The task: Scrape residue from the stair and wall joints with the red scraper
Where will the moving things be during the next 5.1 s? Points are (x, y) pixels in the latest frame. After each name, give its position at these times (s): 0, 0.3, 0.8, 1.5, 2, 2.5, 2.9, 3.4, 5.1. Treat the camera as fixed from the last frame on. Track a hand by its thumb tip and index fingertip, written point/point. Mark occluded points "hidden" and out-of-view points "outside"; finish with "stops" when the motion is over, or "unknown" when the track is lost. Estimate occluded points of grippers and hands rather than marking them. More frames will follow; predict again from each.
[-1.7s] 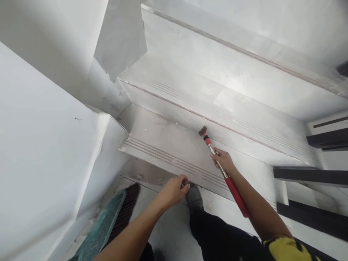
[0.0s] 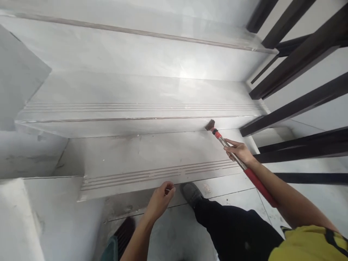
red-handled metal scraper: (240, 162) (224, 162) (224, 166) (190, 153) (208, 146) (203, 152) (204, 151) (199, 154) (228, 152)
left hand: (173, 188)/(174, 188) (185, 187)/(185, 187) (192, 186)/(190, 185) (186, 173)/(179, 166) (202, 166)/(195, 158) (202, 172)/(194, 164) (203, 171)/(193, 164) (200, 169)/(190, 163) unknown
right hand: (222, 149)/(221, 140) (212, 148)/(209, 139) (209, 149)/(206, 143) (192, 138)/(195, 141) (206, 137)/(209, 138) (203, 142)/(206, 141) (203, 142)/(206, 141) (203, 142)/(206, 141) (232, 138)/(235, 137)

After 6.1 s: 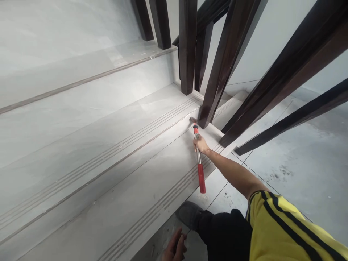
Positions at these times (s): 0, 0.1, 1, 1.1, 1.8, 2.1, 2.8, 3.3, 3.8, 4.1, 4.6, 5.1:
red-handled metal scraper: (198, 156) (197, 153) (191, 153) (188, 163) (178, 168) (175, 185) (173, 185) (179, 175) (176, 185) (168, 193) (162, 187) (164, 191)
right hand: (193, 141)/(195, 138) (194, 142)/(195, 138) (188, 141)/(190, 139) (187, 143)/(188, 140) (177, 151)/(179, 149) (167, 165)/(171, 162) (165, 160)/(169, 161) (170, 156)/(174, 157) (164, 162)/(170, 163) (157, 169)/(164, 168) (153, 170)/(158, 171) (153, 175)/(157, 173)

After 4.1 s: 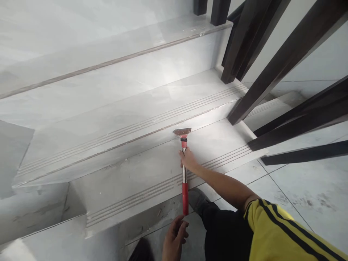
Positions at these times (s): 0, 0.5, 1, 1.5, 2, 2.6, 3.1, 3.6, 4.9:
red-handled metal scraper: (184, 172) (181, 165) (181, 169) (181, 169) (183, 170) (188, 167) (189, 165) (170, 178) (165, 177)
left hand: (186, 218)/(185, 214) (182, 218)/(182, 215) (180, 218)/(180, 215) (181, 217)/(181, 213) (179, 219)/(180, 215) (174, 222)/(176, 217) (175, 221)/(177, 215) (194, 222)/(195, 211) (165, 242)/(169, 226)
right hand: (179, 148)/(185, 150) (176, 147)/(180, 150) (175, 152)/(178, 151) (174, 152)/(177, 152) (176, 150)/(179, 151) (181, 148)/(183, 148) (181, 148)/(184, 148) (156, 177)/(157, 174) (137, 168)/(143, 164)

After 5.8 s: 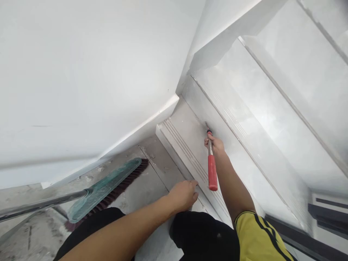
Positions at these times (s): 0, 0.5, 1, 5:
red-handled metal scraper: (210, 153) (191, 136) (189, 133) (181, 127)
left hand: (197, 195)/(198, 188) (194, 162)/(193, 150) (187, 148)/(187, 141) (173, 144)/(176, 134)
right hand: (209, 134)/(212, 135) (196, 121)/(199, 122) (190, 119)/(194, 121) (187, 116)/(189, 118)

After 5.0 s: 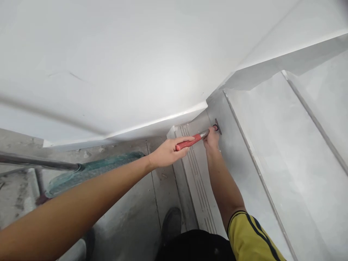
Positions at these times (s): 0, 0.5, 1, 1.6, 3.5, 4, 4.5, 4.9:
red-handled metal scraper: (198, 137) (191, 132) (193, 124) (193, 130) (206, 124) (210, 123) (215, 122) (215, 134)
left hand: (188, 151)/(193, 141) (186, 140)/(189, 132) (182, 132)/(186, 125) (181, 142)/(183, 133) (179, 169)/(182, 165) (178, 166)/(181, 163) (177, 161)/(181, 159) (184, 164)/(185, 163)
right hand: (205, 128)/(207, 131) (203, 124)/(206, 127) (202, 120)/(204, 122) (199, 122)/(200, 124) (206, 116)/(209, 118) unknown

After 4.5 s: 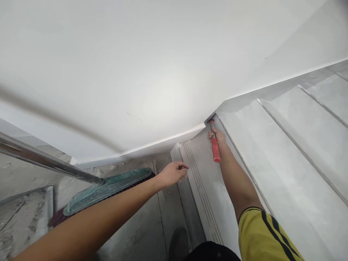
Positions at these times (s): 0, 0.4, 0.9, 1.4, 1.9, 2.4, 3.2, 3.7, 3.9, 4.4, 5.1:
red-handled metal scraper: (214, 138) (215, 149) (205, 162) (205, 151) (203, 143) (201, 141) (201, 143) (201, 141) (203, 148) (197, 144) (201, 157)
left hand: (188, 170)/(189, 169) (193, 173)/(192, 173) (205, 175)/(205, 177) (202, 158)/(202, 167) (199, 148)/(199, 160) (199, 143)/(199, 155) (198, 143)/(198, 155) (200, 147)/(200, 157) (200, 151)/(201, 162) (197, 149)/(196, 159) (202, 169)/(196, 177)
right hand: (213, 127)/(214, 129) (213, 135)/(213, 137) unknown

